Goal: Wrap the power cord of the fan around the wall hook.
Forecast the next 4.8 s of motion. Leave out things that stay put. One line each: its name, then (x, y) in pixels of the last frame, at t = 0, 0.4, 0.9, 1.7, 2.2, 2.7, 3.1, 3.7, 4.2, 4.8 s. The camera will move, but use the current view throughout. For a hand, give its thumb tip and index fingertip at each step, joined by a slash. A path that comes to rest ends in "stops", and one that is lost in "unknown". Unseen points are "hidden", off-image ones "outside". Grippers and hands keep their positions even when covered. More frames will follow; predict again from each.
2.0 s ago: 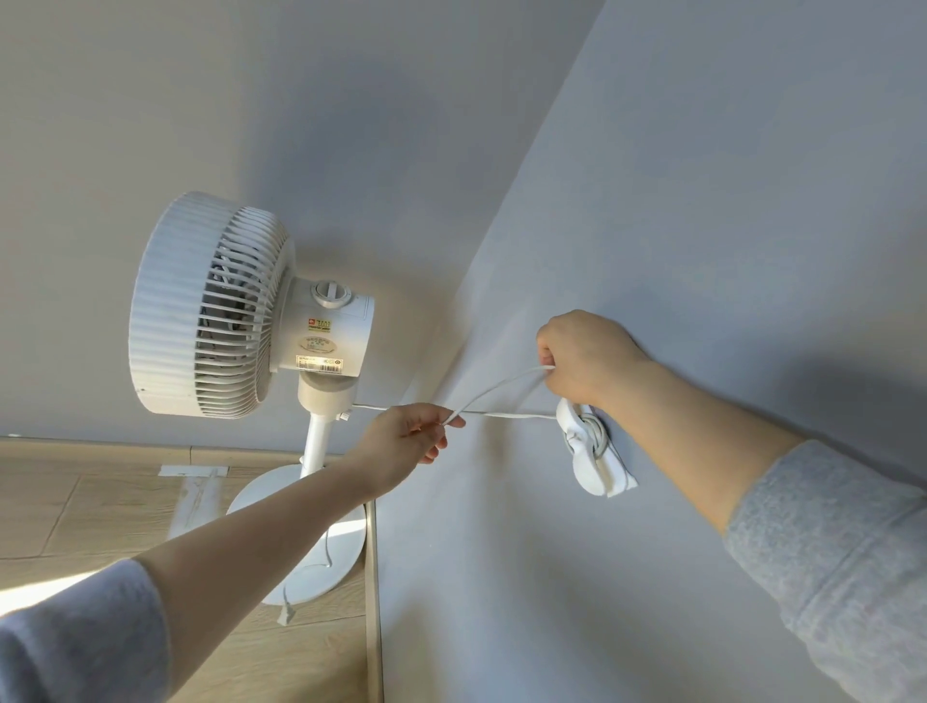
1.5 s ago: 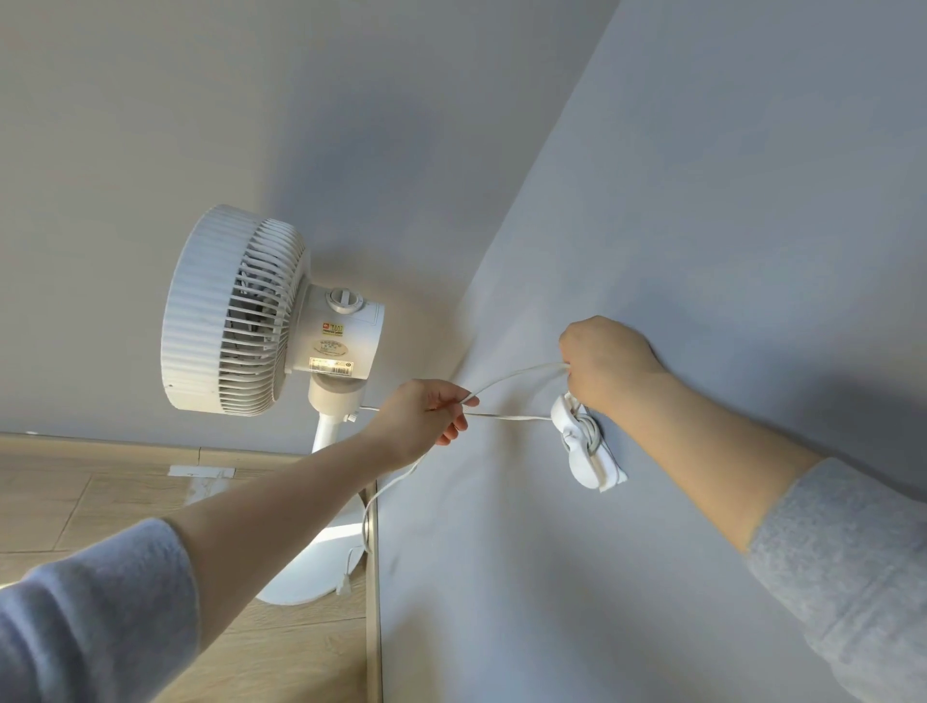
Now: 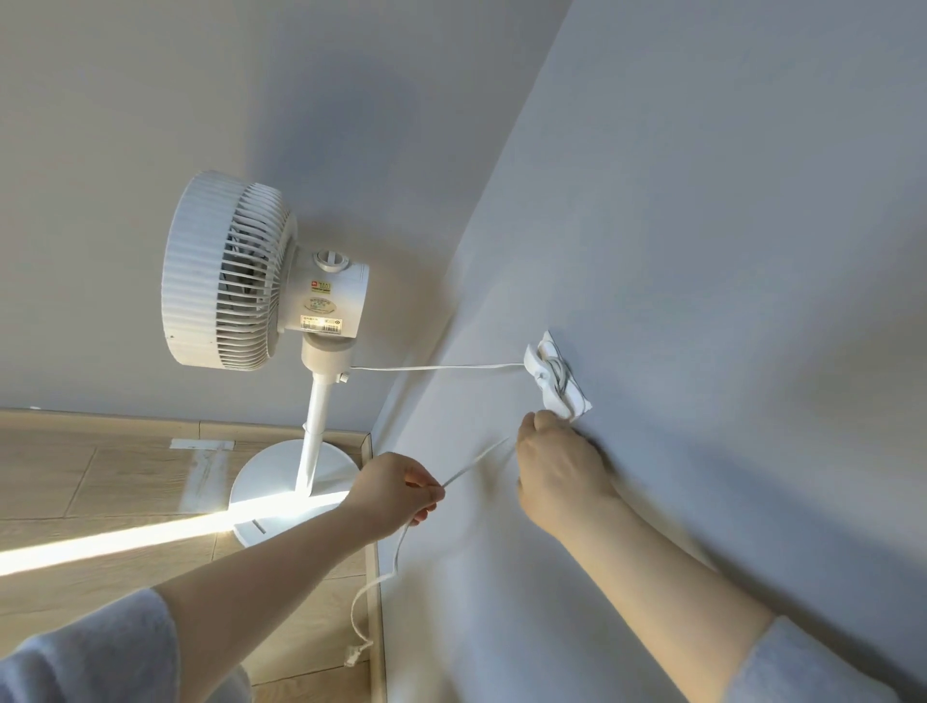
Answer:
white fan power cord with plug: (490, 449) (481, 407) (460, 370) (489, 312) (510, 327) (542, 430) (536, 470) (512, 422) (478, 382) (488, 373)
left hand: (440, 489)/(435, 500) (426, 417)/(420, 421) (428, 372)/(421, 379) (437, 358)/(448, 368) (455, 364)/(469, 372) (495, 448)/(490, 459) (490, 488)/(487, 514) (451, 437)/(442, 446) (448, 377)/(432, 389) (450, 346)/(440, 355)
right hand: (534, 461)/(531, 425) (520, 407)/(511, 416) (480, 374)/(477, 374) (538, 304)/(527, 305) (559, 321)/(554, 328) (590, 413)/(559, 402) (569, 477)/(561, 443) (530, 440)/(526, 423) (510, 366)/(493, 358) (473, 360)/(474, 357)

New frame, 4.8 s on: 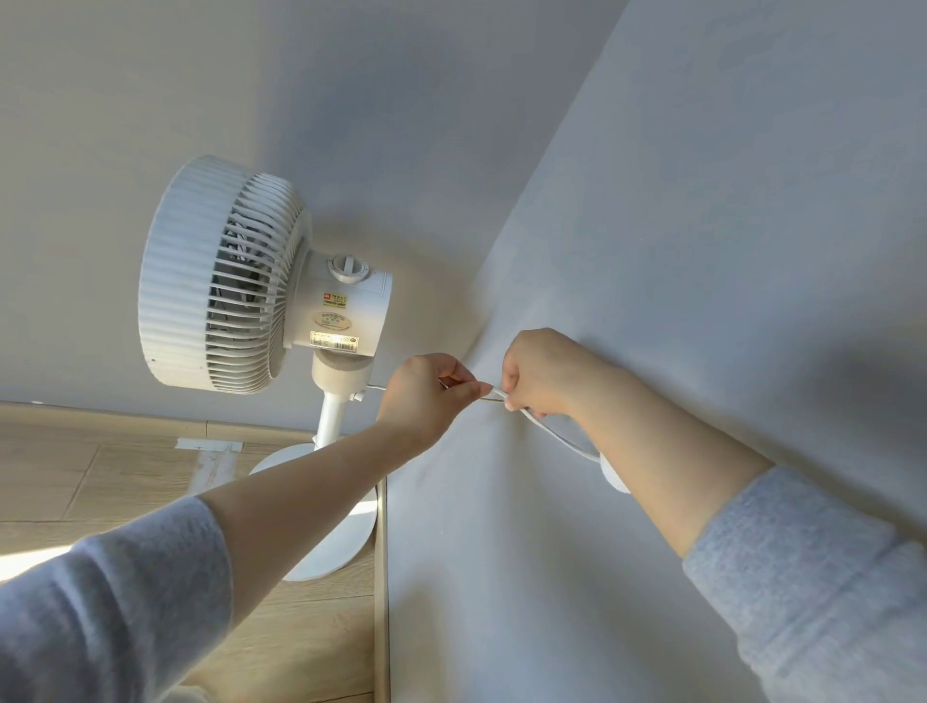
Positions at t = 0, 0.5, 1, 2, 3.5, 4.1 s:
white fan power cord with plug: (530, 417) (525, 335) (575, 343) (559, 523) (515, 370) (552, 329)
left hand: (485, 383)/(473, 392) (460, 382)/(468, 393) (491, 379)/(494, 398) (491, 557)/(475, 575) (443, 401)/(450, 417) (463, 398)/(474, 411)
right hand: (513, 401)/(513, 396) (575, 339)/(556, 347) (629, 345)/(625, 359) (585, 561)/(584, 480) (561, 373)/(552, 377) (613, 336)/(591, 334)

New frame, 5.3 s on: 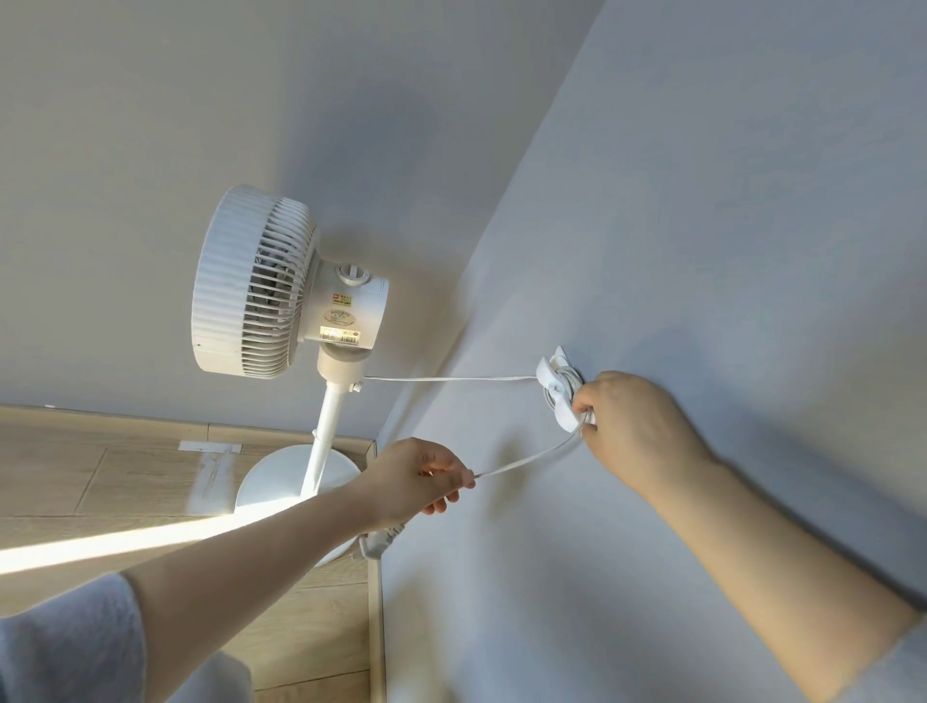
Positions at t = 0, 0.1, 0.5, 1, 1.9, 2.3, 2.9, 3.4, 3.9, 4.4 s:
white fan power cord with plug: (546, 452) (549, 455) (546, 474) (533, 443) (515, 404) (515, 392) (567, 379) (566, 370) (579, 380) (581, 393)
left hand: (469, 474)/(468, 488) (472, 484)/(473, 497) (499, 511)/(494, 520) (471, 473)/(466, 484) (452, 363)/(443, 371) (454, 349)/(451, 349) (431, 354)/(436, 354) (439, 354)/(445, 357) (468, 361)/(473, 367) (463, 398)/(465, 405)
right hand: (592, 407)/(582, 410) (590, 412)/(586, 417) (578, 445)/(576, 436) (573, 433)/(576, 438) (495, 374)/(500, 369) (497, 372)/(494, 379) (549, 324)/(538, 323) (591, 290)/(586, 288) (633, 347)/(643, 349) (628, 461)/(626, 458)

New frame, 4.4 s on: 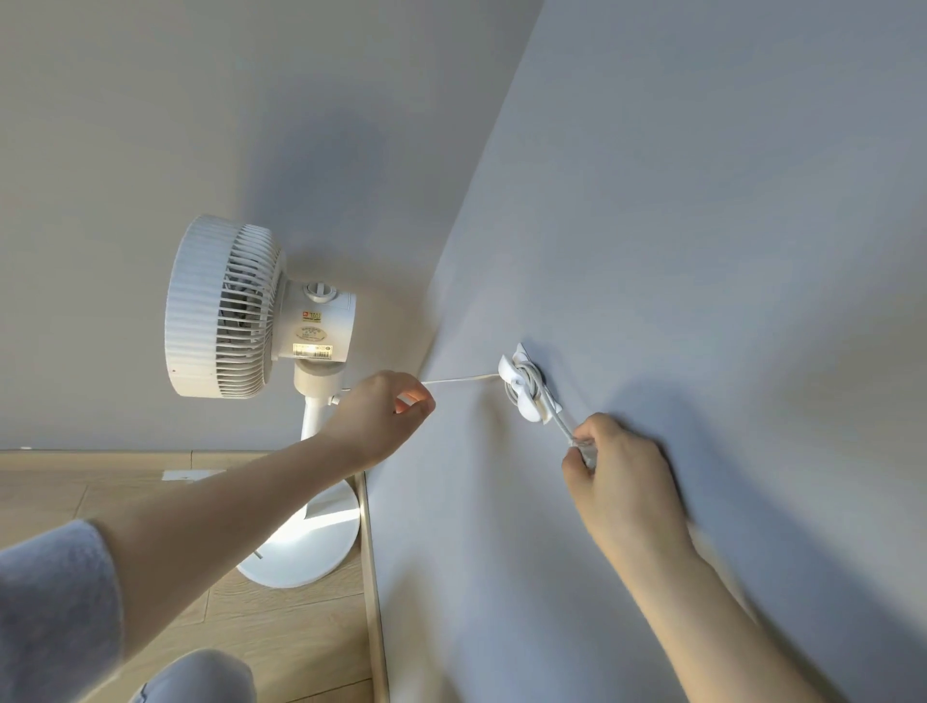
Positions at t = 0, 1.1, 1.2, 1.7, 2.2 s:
left hand: (428, 397)/(431, 404) (444, 419)/(443, 430) (437, 423)/(437, 433) (397, 422)/(399, 427) (382, 420)/(382, 426)
right hand: (579, 440)/(577, 438) (547, 467)/(543, 475) (534, 463)/(533, 474) (498, 431)/(484, 439) (492, 405)/(478, 411)

